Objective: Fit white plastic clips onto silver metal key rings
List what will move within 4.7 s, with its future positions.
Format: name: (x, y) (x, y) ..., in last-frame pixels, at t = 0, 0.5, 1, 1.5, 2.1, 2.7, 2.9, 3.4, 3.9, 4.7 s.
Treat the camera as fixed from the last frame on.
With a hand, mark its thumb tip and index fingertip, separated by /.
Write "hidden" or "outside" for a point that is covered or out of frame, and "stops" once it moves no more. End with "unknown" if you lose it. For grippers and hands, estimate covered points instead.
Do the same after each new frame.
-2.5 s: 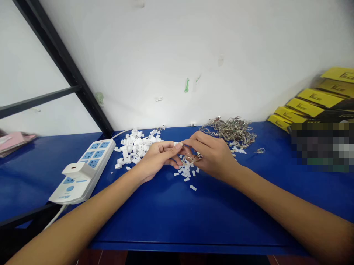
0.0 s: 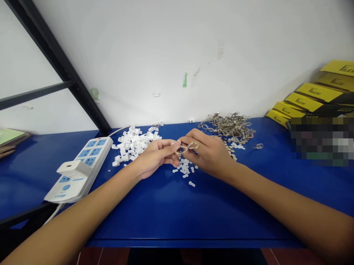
silver key ring with clasp: (188, 148) (189, 154) (184, 159) (188, 159) (186, 159) (189, 157) (189, 159) (191, 158) (190, 157) (188, 161)
left hand: (182, 144)/(182, 152) (181, 145)/(180, 152) (179, 146)/(184, 153) (181, 149)/(179, 155) (183, 148)/(181, 155) (180, 150)/(180, 151) (179, 150)/(179, 150) (180, 151)/(180, 153) (181, 155)/(181, 156) (181, 149)/(182, 152)
right hand: (185, 145)/(182, 145) (185, 144)/(174, 145) (184, 149)/(175, 150) (184, 146)/(177, 147) (184, 145)/(181, 145) (187, 144)/(176, 143) (186, 147)/(176, 144) (184, 146)/(180, 144) stops

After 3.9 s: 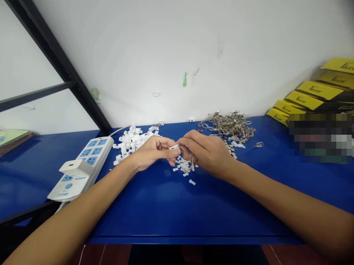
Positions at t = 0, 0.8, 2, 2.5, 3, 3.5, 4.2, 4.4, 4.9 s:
silver key ring with clasp: (190, 156) (188, 160) (189, 158) (190, 157) (193, 150) (199, 144) (193, 144) stops
left hand: (181, 154)/(181, 154) (181, 148)/(182, 150) (181, 147)/(184, 151) (181, 146)/(183, 149) (184, 152)/(184, 150) (184, 150)/(182, 141) (179, 147)/(182, 140) (178, 147)/(185, 143) (178, 147)/(181, 142)
right hand: (184, 145)/(180, 145) (185, 145)/(182, 145) (184, 144)/(181, 145) (186, 144)/(180, 144) (187, 141)/(182, 141) (186, 139)/(181, 140) (176, 147)/(181, 147) stops

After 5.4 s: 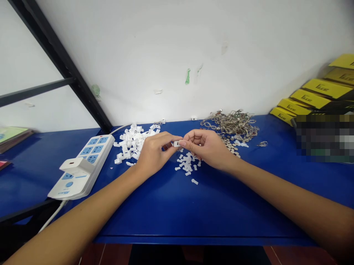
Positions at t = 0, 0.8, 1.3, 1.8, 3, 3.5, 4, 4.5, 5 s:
white plastic clip: (177, 144) (175, 133) (179, 136) (179, 137) (177, 139) (177, 141) (177, 138) (177, 138) (178, 143)
silver key ring with clasp: (196, 142) (179, 147) (173, 149) (178, 149) (184, 154) (186, 157) (183, 155) (190, 153) (193, 156)
left hand: (181, 145)/(185, 141) (180, 134)/(179, 130) (180, 134)/(185, 134) (183, 136)/(186, 146) (183, 140)/(181, 150) (185, 143)/(184, 151) (182, 139)/(182, 150) (182, 139)/(181, 151) (185, 144)/(186, 152)
right hand: (178, 145)/(185, 146) (180, 144)/(183, 153) (187, 141)/(181, 136) (188, 140)/(185, 140) (187, 143)/(182, 142) (188, 141)/(184, 144) stops

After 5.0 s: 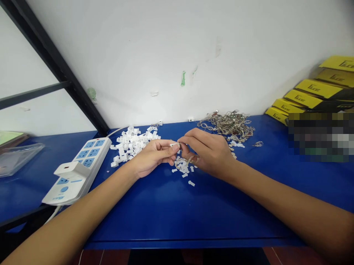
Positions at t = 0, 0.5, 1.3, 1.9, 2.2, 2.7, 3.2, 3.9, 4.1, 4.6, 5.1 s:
silver key ring with clasp: (189, 158) (188, 157) (189, 160) (182, 160) (184, 161) (190, 159) (190, 152) (185, 155) (182, 155) (186, 154) (189, 156)
left hand: (181, 147)/(182, 154) (180, 145)/(182, 154) (183, 146)/(181, 155) (180, 145)/(181, 152) (180, 146)/(177, 155) (181, 148)/(176, 158) (179, 143)/(173, 154) (178, 142)/(172, 156) (177, 140)/(177, 152) (179, 142)/(180, 152) (179, 143)/(181, 150)
right hand: (184, 144)/(181, 144) (184, 147)/(180, 144) (187, 143)/(182, 144) (185, 147)/(179, 144) (186, 148)/(179, 145) (186, 144)/(181, 145) (184, 141)/(180, 140) (185, 147)/(176, 142) (181, 150)/(175, 141) (181, 145)/(182, 144) (182, 145)/(180, 143)

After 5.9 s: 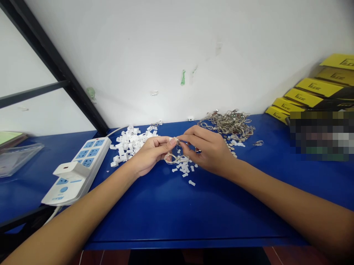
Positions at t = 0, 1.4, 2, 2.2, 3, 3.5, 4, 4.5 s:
white plastic clip: (173, 139) (177, 147) (184, 143) (183, 146) (179, 136) stops
silver key ring with clasp: (175, 156) (181, 169) (166, 166) (170, 171) (172, 160) stops
left hand: (178, 140)/(176, 151) (182, 152)/(180, 157) (183, 155)/(181, 160) (185, 156)/(187, 157) (181, 146)/(181, 147) stops
right hand: (184, 143)/(178, 142) (182, 137)/(182, 147) (183, 133)/(192, 150) (180, 136)/(187, 150) (185, 157)/(189, 157) (183, 136)/(184, 139) (181, 140)/(182, 143) (181, 141)/(182, 145)

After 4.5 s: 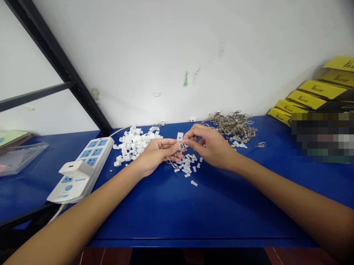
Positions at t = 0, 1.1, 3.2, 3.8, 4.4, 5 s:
silver key ring with clasp: (174, 160) (171, 160) (166, 164) (167, 167) (167, 164) (165, 156)
left hand: (183, 145)/(185, 145) (181, 144)/(183, 145) (185, 142)/(186, 149) (184, 145)/(187, 149) (180, 139)/(186, 148) (175, 137)/(186, 146)
right hand: (184, 141)/(185, 145) (187, 142)/(186, 146) (184, 149)/(185, 157) (184, 151)/(188, 161) (188, 151)/(190, 157) (193, 147)/(195, 149)

